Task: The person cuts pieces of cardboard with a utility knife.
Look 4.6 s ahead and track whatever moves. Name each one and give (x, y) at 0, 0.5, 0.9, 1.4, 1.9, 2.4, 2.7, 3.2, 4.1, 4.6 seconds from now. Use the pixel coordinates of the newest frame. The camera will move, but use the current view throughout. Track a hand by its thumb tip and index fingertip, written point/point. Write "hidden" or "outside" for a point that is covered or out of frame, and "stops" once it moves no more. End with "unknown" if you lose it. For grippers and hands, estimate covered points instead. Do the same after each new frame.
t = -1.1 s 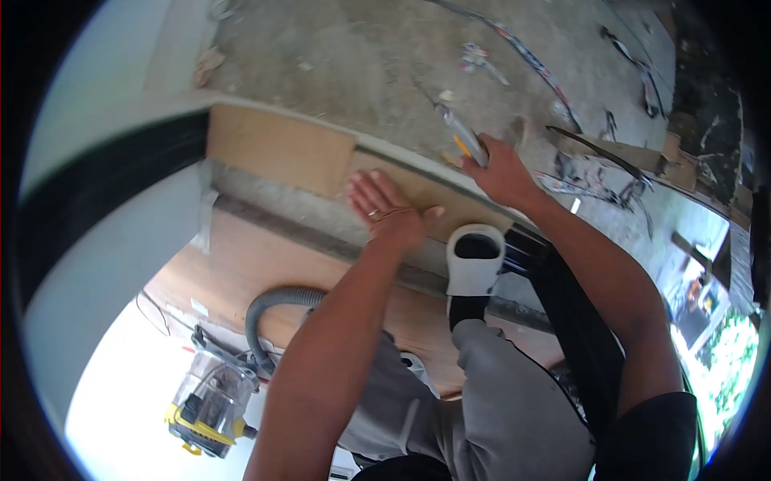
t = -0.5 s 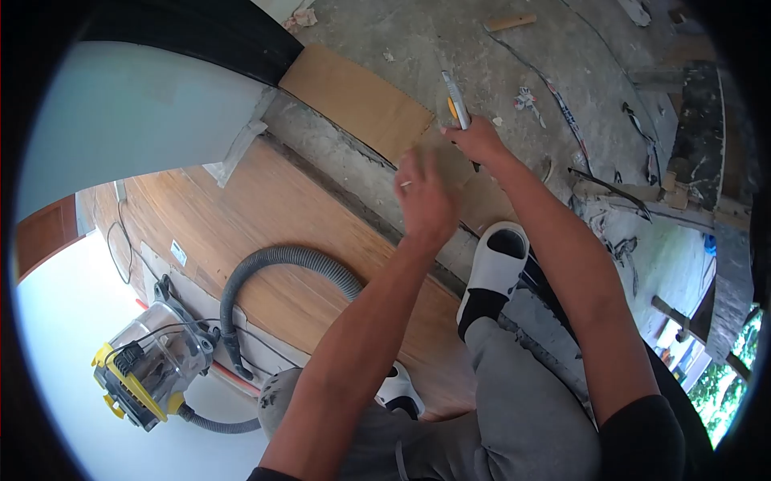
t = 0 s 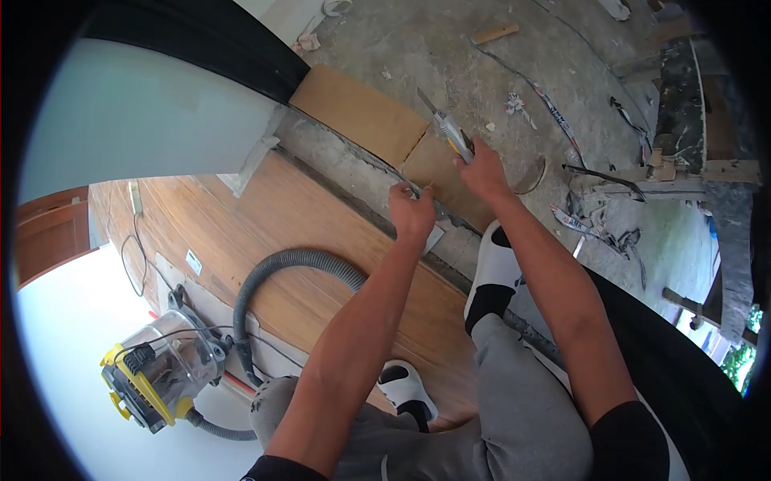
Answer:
silver and yellow utility knife: (453, 135) (447, 85) (424, 98) (506, 173) (515, 190) (518, 192) (517, 192) (517, 194) (517, 191) (473, 136)
creased cardboard strip: (443, 178) (348, 208) (321, 266) (320, 263) (319, 264) (318, 265) (317, 269) (327, 244) stops
smooth cardboard piece: (359, 114) (359, 114) (362, 116) (446, 172) (457, 177) (461, 179) (460, 177) (461, 178) (459, 177) (452, 177)
left hand: (427, 188)/(403, 184) (295, 198)/(299, 199) (279, 265)/(288, 266) (280, 264)/(290, 268) (279, 264)/(287, 268) (280, 263)/(287, 268) (277, 259)/(281, 262) (402, 147)/(390, 148) (407, 156)/(395, 154) (406, 157)/(393, 156)
right hand: (457, 159)/(470, 145) (432, 115)/(454, 114) (420, 129)/(435, 118) (508, 199)/(516, 185) (523, 215)/(530, 201) (527, 216)/(530, 202) (525, 217)/(529, 201) (528, 216)/(531, 204) (520, 210)/(530, 208) (467, 156)/(486, 157)

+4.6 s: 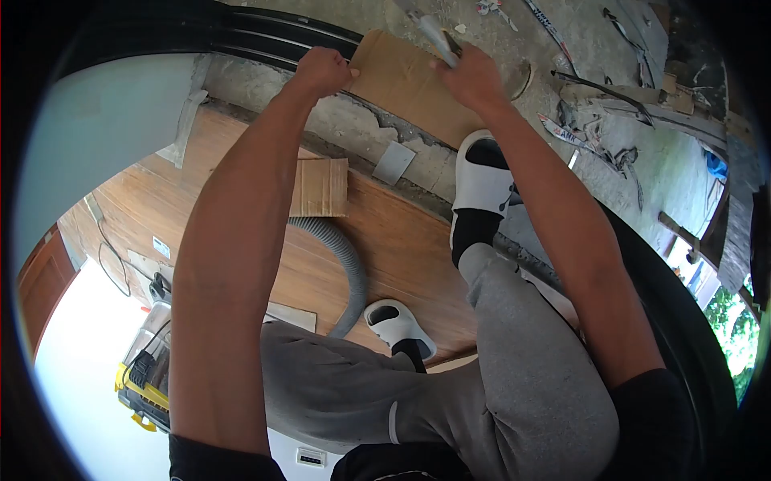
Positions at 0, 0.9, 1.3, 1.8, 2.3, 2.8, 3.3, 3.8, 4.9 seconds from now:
silver and yellow utility knife: (438, 38) (427, 44) (430, 44) (399, 28) (391, 43) (378, 47) (380, 51) (382, 51) (411, 67)
left hand: (356, 73)/(339, 75) (360, 71)/(342, 65) (429, 93)/(372, 48) (418, 94)/(379, 47) (407, 88)/(378, 47) (409, 86)/(378, 47) (413, 79)/(380, 48) (409, 79)/(377, 48) (416, 88)/(377, 54)
right hand: (433, 63)/(459, 62) (419, 74)/(449, 63) (425, 66)/(451, 58) (417, 45)/(421, 28) (410, 52)/(393, 29) (403, 60)/(383, 29) (396, 65)/(394, 43) (403, 65)/(393, 39) (435, 79)/(414, 50)

